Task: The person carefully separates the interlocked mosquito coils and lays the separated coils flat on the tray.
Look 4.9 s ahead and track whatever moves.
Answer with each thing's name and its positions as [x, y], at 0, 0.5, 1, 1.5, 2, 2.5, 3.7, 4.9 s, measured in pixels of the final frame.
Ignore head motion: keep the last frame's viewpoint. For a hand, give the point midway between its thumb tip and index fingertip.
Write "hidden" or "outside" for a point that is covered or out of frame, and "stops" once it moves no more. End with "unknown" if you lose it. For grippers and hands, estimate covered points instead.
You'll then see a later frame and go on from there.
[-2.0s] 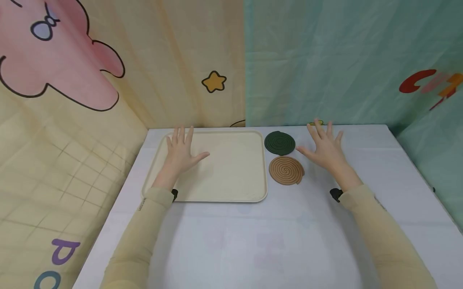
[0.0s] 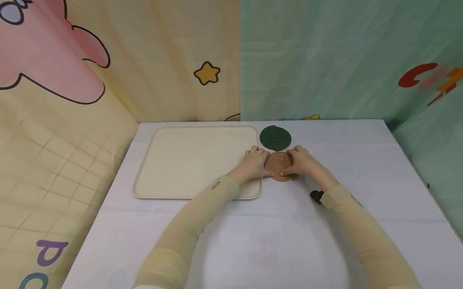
brown spiral mosquito coil: [280, 165] [282, 165] [282, 164] [275, 153] [258, 150] [250, 158] [245, 164] [247, 172]
brown spiral mosquito coil: [280, 165] [282, 165] [282, 164] [275, 153] [258, 150] [251, 158] [246, 164] [251, 171]
left hand: [271, 164] [272, 164] [272, 161] [268, 146] [254, 146] [248, 152] [244, 158] [249, 166]
right hand: [284, 161] [286, 158] [284, 157] [278, 148] [262, 147] [264, 147] [257, 158] [251, 160]

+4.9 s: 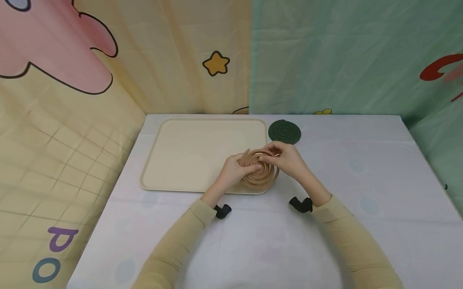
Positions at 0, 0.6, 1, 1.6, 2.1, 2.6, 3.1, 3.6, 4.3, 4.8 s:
brown spiral mosquito coil: [256, 167] [247, 156] [251, 165] [248, 169] [250, 167] [247, 172] [246, 164] [247, 161] [236, 154] [223, 157]
brown spiral mosquito coil: [260, 167] [251, 155] [256, 163] [253, 167] [255, 166] [253, 170] [250, 161] [252, 157] [266, 150] [264, 154]
left hand: [258, 161] [245, 149] [246, 152] [246, 152] [246, 153] [245, 154] [237, 149] [235, 149] [222, 147] [208, 151]
right hand: [260, 156] [257, 160] [265, 165] [261, 168] [261, 168] [260, 171] [257, 163] [259, 162] [272, 145] [269, 146]

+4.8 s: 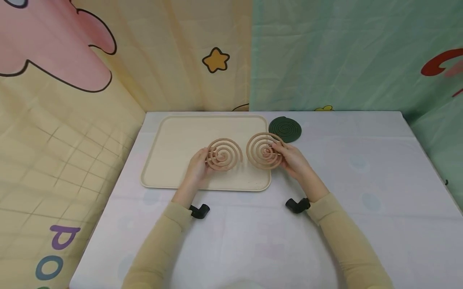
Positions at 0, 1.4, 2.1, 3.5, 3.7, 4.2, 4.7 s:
brown spiral mosquito coil: [224, 155] [209, 166] stops
brown spiral mosquito coil: [265, 151] [249, 163] [247, 166] [242, 167] stops
green spiral mosquito coil: [285, 129] [285, 129] [285, 129] [282, 130] [284, 131] [285, 131] [274, 132]
green spiral mosquito coil: [285, 129] [285, 129] [285, 129] [282, 130] [284, 131] [285, 131] [274, 132]
left hand: [208, 148] [212, 166] [209, 167] [246, 132] [270, 133] [278, 133] [264, 123]
right hand: [270, 143] [256, 155] [256, 155] [289, 124] [298, 124] [298, 125] [290, 136]

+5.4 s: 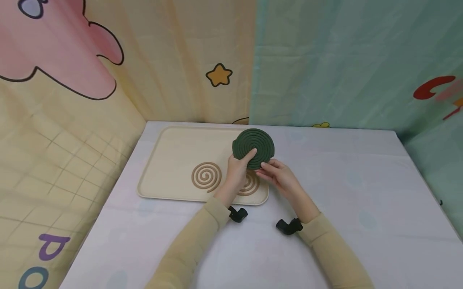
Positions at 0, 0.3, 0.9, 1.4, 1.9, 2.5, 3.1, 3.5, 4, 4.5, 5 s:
green spiral mosquito coil: [253, 149] [250, 153] [250, 164] [253, 174] [251, 174] [248, 164] [249, 168] [246, 165] [243, 165] [249, 173] [242, 165]
green spiral mosquito coil: [253, 149] [250, 153] [251, 164] [254, 174] [253, 174] [250, 164] [251, 168] [249, 165] [247, 163] [252, 172] [244, 165]
left hand: [249, 144] [249, 151] [250, 160] [253, 168] [244, 158] [244, 161] [247, 163] [246, 160] [244, 161] [250, 167] [242, 162]

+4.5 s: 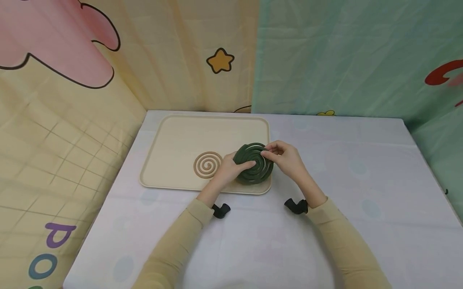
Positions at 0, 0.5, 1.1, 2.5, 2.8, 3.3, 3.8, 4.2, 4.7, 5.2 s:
green spiral mosquito coil: [252, 164] [244, 156] [250, 164] [248, 172] [249, 167] [242, 157] [236, 151] [234, 150] [236, 150] [238, 150]
green spiral mosquito coil: [255, 163] [247, 156] [253, 163] [253, 171] [255, 165] [258, 153] stops
left hand: [252, 158] [245, 153] [250, 159] [249, 157] [244, 153] [229, 146] [222, 144] [219, 145] [221, 145] [222, 145]
right hand: [262, 153] [260, 154] [260, 155] [252, 165] [256, 158] [265, 148] [267, 149] [268, 149] [265, 149] [262, 149]

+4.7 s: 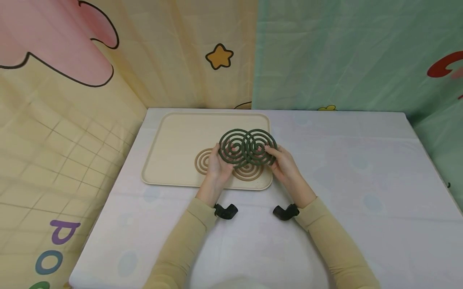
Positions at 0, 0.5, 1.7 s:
green spiral mosquito coil: [236, 146] [238, 146] [212, 141]
green spiral mosquito coil: [259, 147] [262, 148] [258, 132]
left hand: [221, 142] [223, 141] [195, 137]
right hand: [265, 145] [262, 145] [262, 129]

